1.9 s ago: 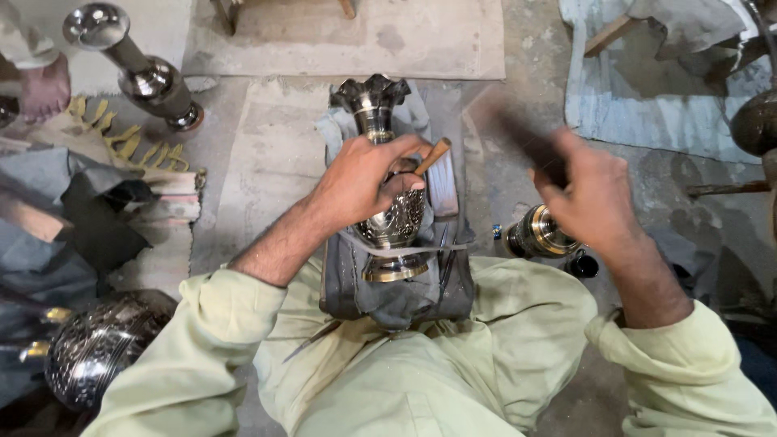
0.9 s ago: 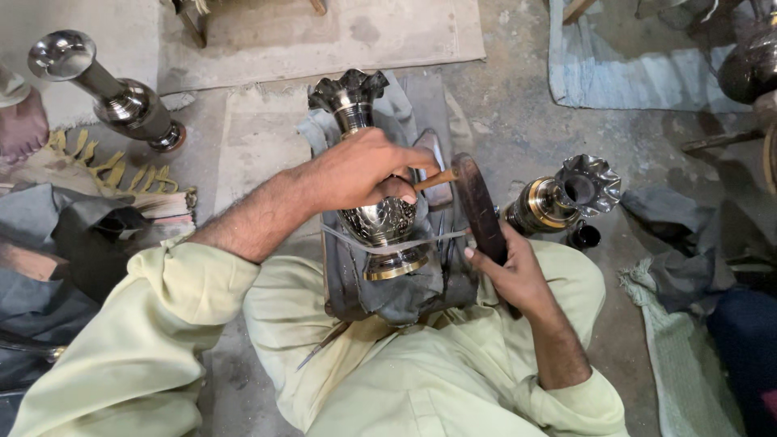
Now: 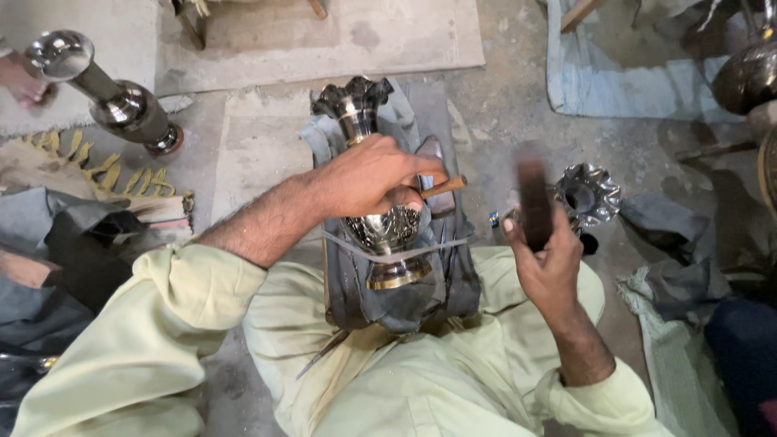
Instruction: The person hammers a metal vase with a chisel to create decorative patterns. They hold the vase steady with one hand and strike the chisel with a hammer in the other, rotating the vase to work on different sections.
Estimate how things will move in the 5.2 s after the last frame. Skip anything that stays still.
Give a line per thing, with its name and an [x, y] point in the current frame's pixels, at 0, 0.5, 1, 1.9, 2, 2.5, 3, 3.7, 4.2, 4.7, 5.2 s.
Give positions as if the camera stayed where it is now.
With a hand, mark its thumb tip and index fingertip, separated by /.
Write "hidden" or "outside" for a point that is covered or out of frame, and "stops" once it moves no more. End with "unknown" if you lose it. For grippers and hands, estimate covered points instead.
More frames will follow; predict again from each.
small wooden-handled chisel: [435, 191] [434, 193] [433, 193] [440, 204] [442, 206] [449, 207] [448, 211] [445, 219] [447, 210] [443, 215] [375, 168]
dark wooden hammer stick: [535, 216] [516, 221] [521, 227] [484, 251] [487, 250] [510, 248] [549, 248] [542, 258] [505, 253] [550, 248] [490, 244]
left hand: [423, 207]/[441, 177] [419, 212]/[438, 186] [419, 210]/[440, 178] [425, 220]/[443, 193] [427, 220]/[447, 194] [433, 222]/[453, 195] [431, 224]/[454, 199] [430, 231]/[453, 205] [430, 232]/[450, 209] [426, 231]/[448, 206] [388, 192]/[380, 151]
right hand: [505, 225]/[525, 203] [507, 230]/[527, 211] [509, 235]/[524, 213] [466, 274]/[473, 255] [467, 269]/[476, 253] [497, 257]/[518, 239] [508, 256]/[529, 242] [500, 267]/[520, 249] [496, 276]/[512, 256] [506, 264]/[528, 240] [473, 269]/[478, 245]

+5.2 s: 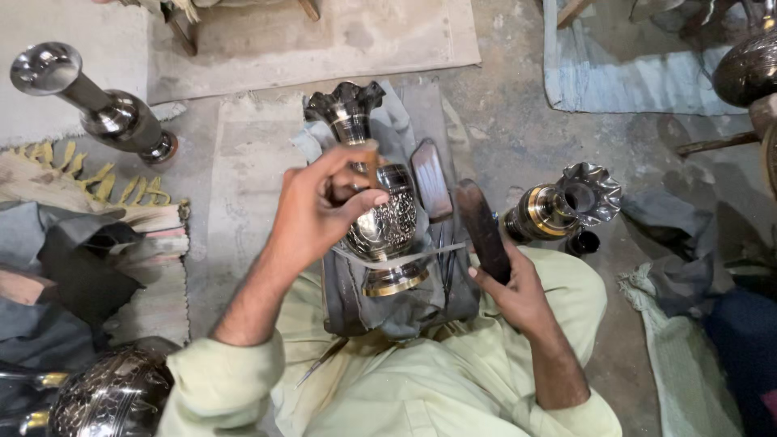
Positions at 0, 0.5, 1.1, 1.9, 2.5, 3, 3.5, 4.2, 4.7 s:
small wooden-handled chisel: [371, 172] [365, 184] [364, 182] [364, 184] [363, 196] [366, 179] [388, 182] stops
dark wooden hammer stick: [489, 246] [467, 171] [489, 117] [501, 104] [479, 91] [509, 123] [507, 107] [499, 117] [504, 134]
left hand: [385, 196]/[376, 155] [379, 200]/[359, 169] [380, 196]/[359, 177] [382, 198]/[361, 171] [383, 204]/[361, 172] [382, 197]/[366, 163] [382, 206]/[378, 171] [392, 203]/[381, 166] [391, 207]/[386, 171]
right hand: [472, 271]/[477, 248] [473, 189]/[481, 164] [480, 124]/[475, 108] [488, 120]/[478, 95] [490, 111]/[488, 86] [514, 141]/[503, 113] [510, 134]/[512, 106] [500, 139]/[508, 118] [501, 142]/[504, 120]

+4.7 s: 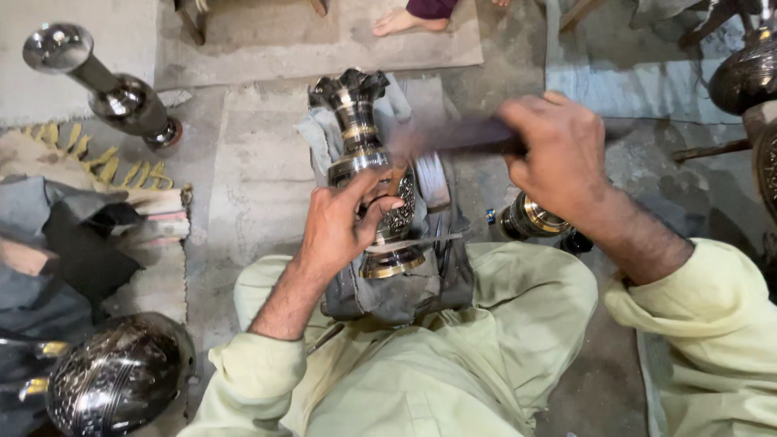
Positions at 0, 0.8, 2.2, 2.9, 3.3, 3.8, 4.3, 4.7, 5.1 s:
small wooden-handled chisel: [395, 182] [397, 191] [408, 189] [409, 192] [408, 194] [408, 205] [385, 173] [357, 149] [399, 158]
dark wooden hammer stick: [504, 134] [517, 121] [518, 164] [516, 163] [514, 170] [536, 171] [505, 218] [441, 251] [442, 230]
engraved metal vase with ruffled rim: [371, 189] [371, 189] [371, 189] [371, 189] [371, 189] [371, 189] [371, 189] [387, 185] [388, 181]
left hand: [393, 203]/[389, 168] [393, 207]/[394, 172] [397, 207]/[406, 178] [387, 205]/[406, 178] [390, 212]/[407, 180] [375, 219]/[408, 189] [381, 189]/[389, 153] [368, 173]/[364, 146] [397, 180]/[401, 145]
right hand: [501, 142]/[504, 120] [511, 148]/[526, 122] [516, 175]/[517, 149] [513, 175]/[523, 152] [518, 186]/[522, 157] [515, 184]/[530, 162] [496, 238]/[506, 218] [438, 261]/[447, 252] [434, 252]/[445, 239]

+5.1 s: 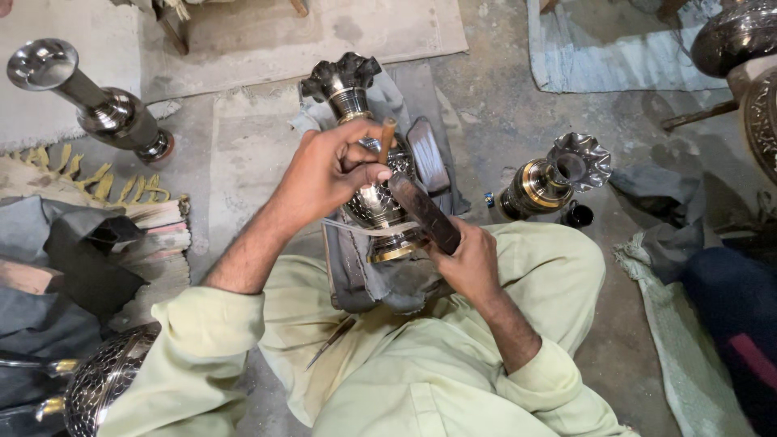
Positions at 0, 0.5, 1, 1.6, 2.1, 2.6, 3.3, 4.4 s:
small wooden-handled chisel: [384, 152] [426, 188] [427, 190] [425, 196] [428, 194] [427, 197] [422, 209] [344, 185]
dark wooden hammer stick: [435, 222] [479, 247] [505, 226] [544, 221] [503, 222] [526, 222] [541, 238] [454, 160]
left hand: [383, 174]/[384, 138] [410, 200]/[431, 177] [406, 205]/[429, 181] [406, 205]/[431, 180] [412, 207]/[435, 182] [417, 212]/[436, 186] [406, 212]/[431, 193] [363, 191]/[333, 176]
right hand: [428, 245]/[438, 231] [464, 264]/[465, 241] [493, 246]/[513, 213] [499, 241]/[524, 220] [500, 236]/[524, 212] [503, 241]/[527, 219] [508, 243]/[530, 222] [462, 188]/[460, 156]

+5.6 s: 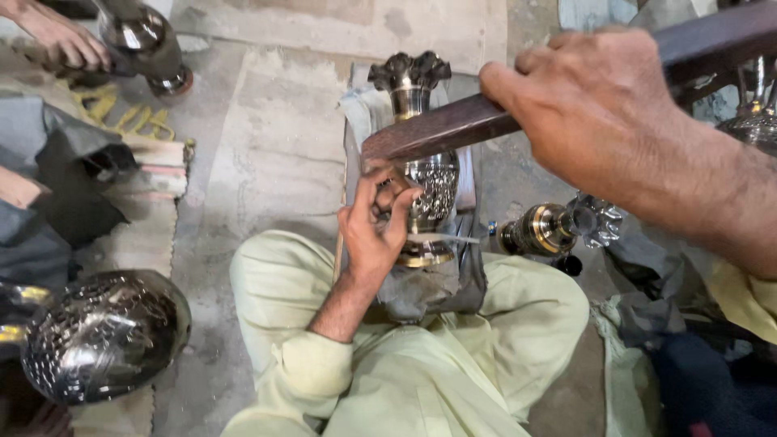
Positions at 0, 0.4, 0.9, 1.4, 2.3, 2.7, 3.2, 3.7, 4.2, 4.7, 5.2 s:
small wooden-handled chisel: [399, 180] [401, 178] [403, 178] [400, 179] [360, 168] [402, 148] [454, 158] [463, 168] [461, 173] [463, 179] [469, 177]
dark wooden hammer stick: [565, 92] [532, 80] [570, 87] [572, 93] [561, 91] [520, 180] [509, 235] [549, 199] [544, 189] [587, 187] [562, 199]
left hand: [411, 190]/[388, 174] [410, 193]/[390, 170] [411, 192]/[394, 165] [406, 189]/[390, 165] [379, 178]/[361, 163] [414, 172]/[406, 138] [452, 176]/[469, 136] [454, 185]/[471, 157] [453, 188]/[468, 159] [452, 188]/[472, 164] [454, 192]/[481, 165]
right hand: [528, 98]/[508, 86] [519, 93]/[509, 68] [542, 94]/[523, 79] [550, 100]/[524, 80] [539, 102]/[519, 86] [506, 220]/[515, 201] [497, 245]/[486, 229] [530, 214]/[549, 202] [552, 206]/[568, 180] [554, 195]/[575, 186] [562, 206]/[586, 196]

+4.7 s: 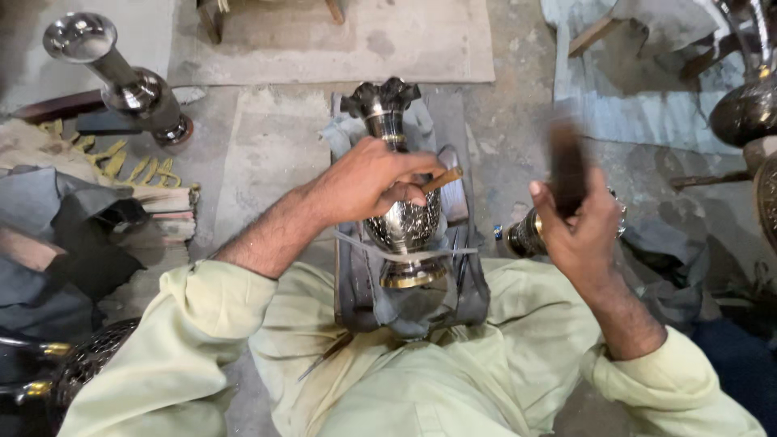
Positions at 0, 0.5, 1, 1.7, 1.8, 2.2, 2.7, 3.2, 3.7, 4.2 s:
small wooden-handled chisel: [435, 183] [438, 181] [439, 175] [436, 177] [418, 151] [351, 147] [450, 170] [457, 183] stops
dark wooden hammer stick: [568, 176] [544, 192] [530, 193] [528, 200] [513, 216] [449, 268] [477, 256] [506, 233] [516, 215] [529, 210]
left hand: [424, 193]/[442, 167] [426, 198]/[448, 167] [430, 195]/[449, 167] [426, 188]/[448, 161] [417, 171]/[427, 139] [358, 165]/[357, 138] [444, 192]/[459, 156] [444, 201]/[465, 172] stops
right hand: [535, 188]/[556, 176] [545, 199]/[568, 185] [544, 216]/[554, 194] [534, 229]/[546, 199] [505, 238]/[525, 218] [443, 277]/[456, 261] [449, 267]/[455, 254] [485, 253]/[494, 238] [508, 227]/[526, 210] [511, 226]/[525, 211]

